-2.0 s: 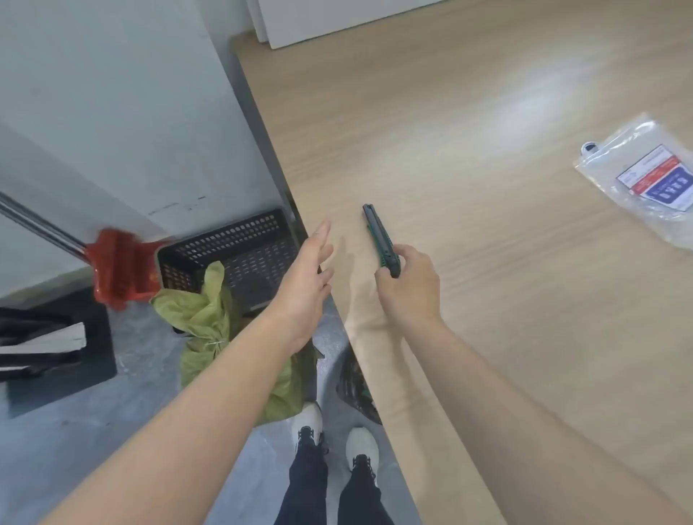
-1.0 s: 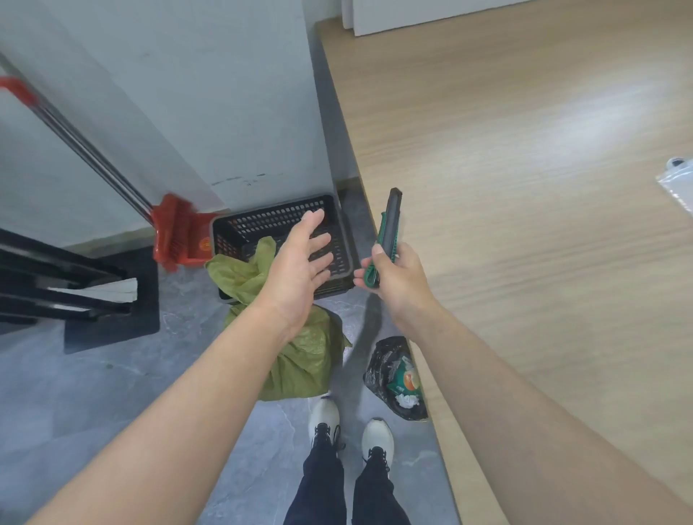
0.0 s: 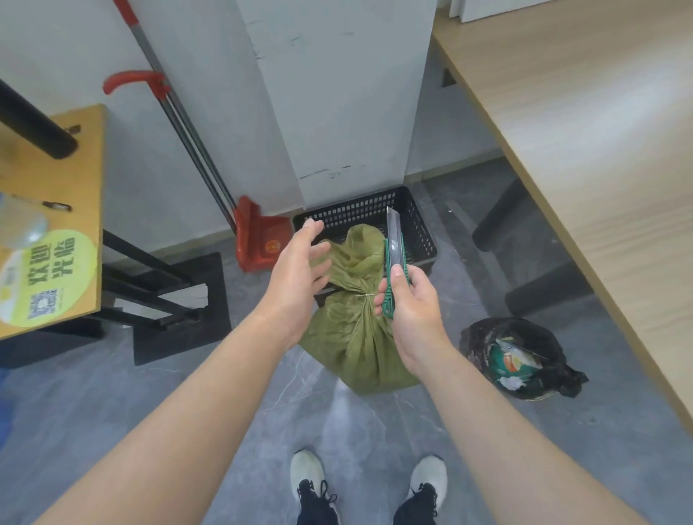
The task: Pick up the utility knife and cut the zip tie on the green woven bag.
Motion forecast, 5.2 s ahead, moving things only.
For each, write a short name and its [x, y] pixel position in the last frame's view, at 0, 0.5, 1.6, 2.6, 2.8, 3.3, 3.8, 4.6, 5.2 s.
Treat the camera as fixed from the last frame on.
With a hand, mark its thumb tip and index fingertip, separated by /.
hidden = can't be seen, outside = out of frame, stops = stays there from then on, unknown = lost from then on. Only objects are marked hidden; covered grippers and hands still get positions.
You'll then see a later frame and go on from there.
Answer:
green and black utility knife: [394, 261] [390, 296] [397, 315] [396, 316] [396, 315] [395, 314] [394, 315] [417, 311] [407, 312]
white zip tie: [363, 294] [363, 294] [377, 296] [378, 295] [375, 296] [377, 288] [378, 294] [372, 309] [380, 312]
green woven bag: [357, 325] [357, 325] [357, 325] [357, 325] [357, 325] [377, 330] [378, 336] [380, 342] [380, 344]
left hand: [310, 223]/[325, 221] [340, 283]/[354, 280] [381, 306]/[374, 297] [380, 304]/[376, 298] [378, 313]/[375, 282] [378, 304]/[373, 301] [374, 304]/[374, 308] [368, 319]/[367, 324] [377, 311]/[374, 317]
right hand: [397, 267]/[385, 273] [392, 298]/[385, 303] [394, 313]/[395, 301] [394, 320]/[398, 310] [395, 320]/[399, 311] [392, 318]/[398, 309] [389, 314]/[399, 309] [415, 302]/[424, 293] [404, 303]/[410, 300]

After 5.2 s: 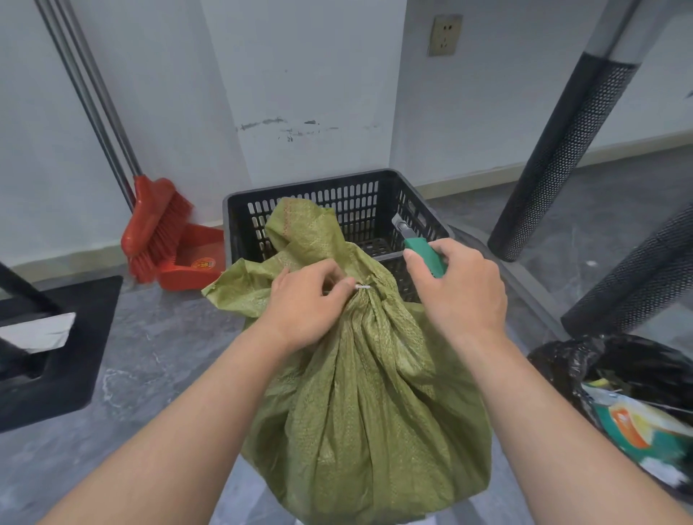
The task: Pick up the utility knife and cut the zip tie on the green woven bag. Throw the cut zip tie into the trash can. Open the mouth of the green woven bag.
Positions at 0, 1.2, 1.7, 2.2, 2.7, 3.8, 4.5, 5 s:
green and black utility knife: [424, 254] [469, 234] [519, 290] [475, 339] [459, 379] [459, 391] stops
white zip tie: [361, 287] [397, 229] [505, 264] [486, 305] hidden [580, 285] [648, 389] hidden
green woven bag: [363, 379] [391, 330] stops
left hand: [354, 274]/[348, 289] [383, 208]/[388, 222] [508, 260]/[503, 282] [478, 305]/[471, 308] [460, 316]/[462, 319] [577, 257]/[567, 282] [638, 299]/[636, 320] [454, 206]/[456, 240]
right hand: [414, 244]/[424, 250] [462, 247]/[463, 248] [510, 298]/[516, 283] [476, 351]/[478, 338] [461, 387]/[465, 381] [569, 297]/[559, 303] [666, 371]/[662, 379] [432, 267]/[427, 279]

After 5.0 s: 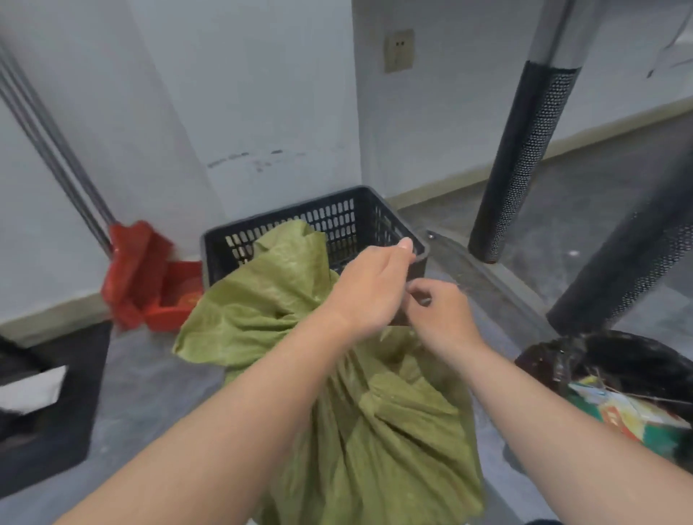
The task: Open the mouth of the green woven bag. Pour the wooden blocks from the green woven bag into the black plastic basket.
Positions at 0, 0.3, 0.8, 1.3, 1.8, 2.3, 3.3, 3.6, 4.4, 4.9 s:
green woven bag: [357, 395] [357, 395] [326, 404] [321, 401] [310, 273] [288, 166] [296, 180] [290, 183] [307, 225] [304, 183]
left hand: [404, 237]/[414, 266] [287, 286]/[284, 318] [319, 426]/[294, 333] [298, 348]/[304, 351] [255, 172]/[272, 185] [258, 122]/[265, 132] [284, 144]/[281, 154] [249, 177]/[242, 198] [226, 257]/[225, 268] [230, 199]/[240, 208]
right hand: [398, 291]/[394, 304] [319, 296]/[320, 316] [336, 432]/[322, 304] [344, 350]/[322, 304] [321, 184]/[295, 173] [298, 126]/[294, 128] [295, 150]/[299, 152] [302, 140]/[316, 162] [393, 223]/[404, 202] [377, 167]/[383, 188]

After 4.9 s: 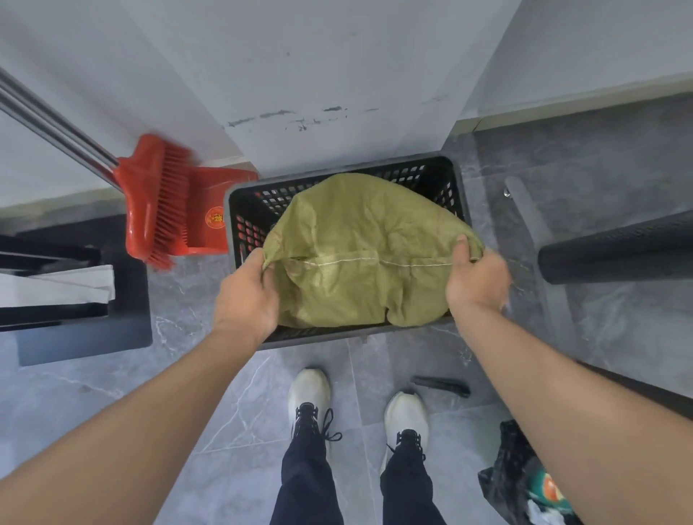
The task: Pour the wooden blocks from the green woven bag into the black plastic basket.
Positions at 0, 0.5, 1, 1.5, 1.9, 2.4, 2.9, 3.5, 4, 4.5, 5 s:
green woven bag: [363, 254] [357, 251] [352, 249] [338, 300] hidden hidden hidden hidden hidden hidden hidden
left hand: [264, 264]/[276, 269] [205, 218]/[220, 242] [131, 154]/[166, 194] outside unknown
right hand: [473, 233]/[468, 260] [501, 186]/[498, 208] [561, 134]/[549, 171] outside unknown

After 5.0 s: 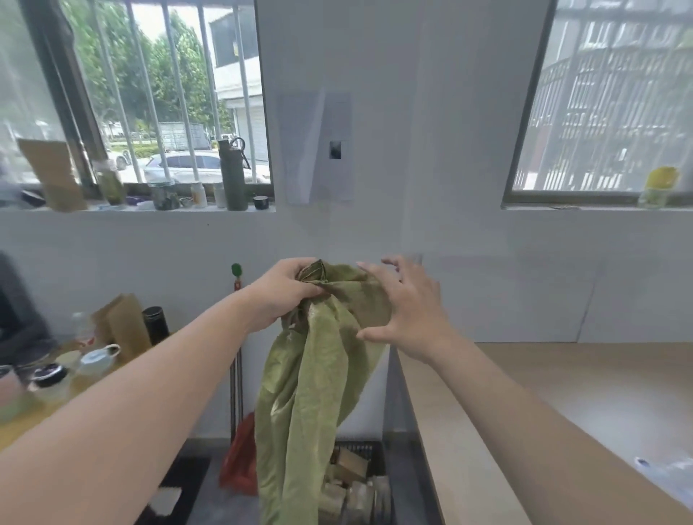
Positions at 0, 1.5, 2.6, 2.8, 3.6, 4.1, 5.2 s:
green woven bag: [312, 379] [331, 363] [305, 363] [310, 364] [293, 366] [295, 372] [305, 367]
left hand: [319, 292]/[336, 285] [336, 296]/[332, 298] [328, 305]/[330, 275] [317, 295]/[313, 295] [326, 320]/[317, 292] [321, 316]/[321, 290] [327, 311]/[333, 275]
right hand: [354, 339]/[357, 269] [359, 256]/[367, 257] [344, 261]/[359, 287] [341, 258]/[351, 285] [360, 291]/[352, 283] [352, 302]/[344, 300] [360, 303]/[357, 297]

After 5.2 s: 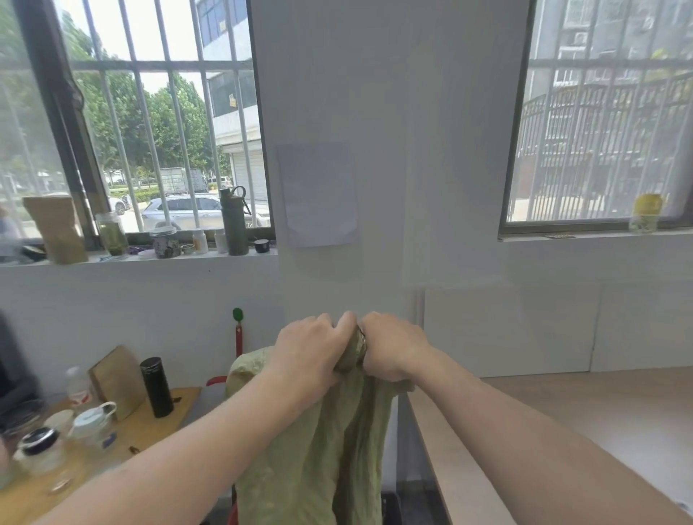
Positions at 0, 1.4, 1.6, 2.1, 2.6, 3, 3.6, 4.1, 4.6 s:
green woven bag: [319, 428] [311, 477] [317, 468] [338, 493] [340, 453] [346, 450] [345, 462] [344, 444] [350, 467]
left hand: [339, 364]/[344, 326] [295, 391]/[319, 363] [312, 392]/[324, 366] [346, 364]/[347, 367] [343, 372]/[348, 339] [341, 366]/[344, 344] [357, 366]/[355, 370] [327, 369]/[338, 342] [337, 354]/[329, 355]
right hand: [372, 354]/[370, 348] [369, 399]/[372, 388] [367, 401]/[371, 377] [406, 355]/[383, 330] [383, 360]/[378, 363] [381, 376]/[370, 361] [405, 353]/[390, 345] [381, 365]/[379, 358] [398, 368]/[379, 337]

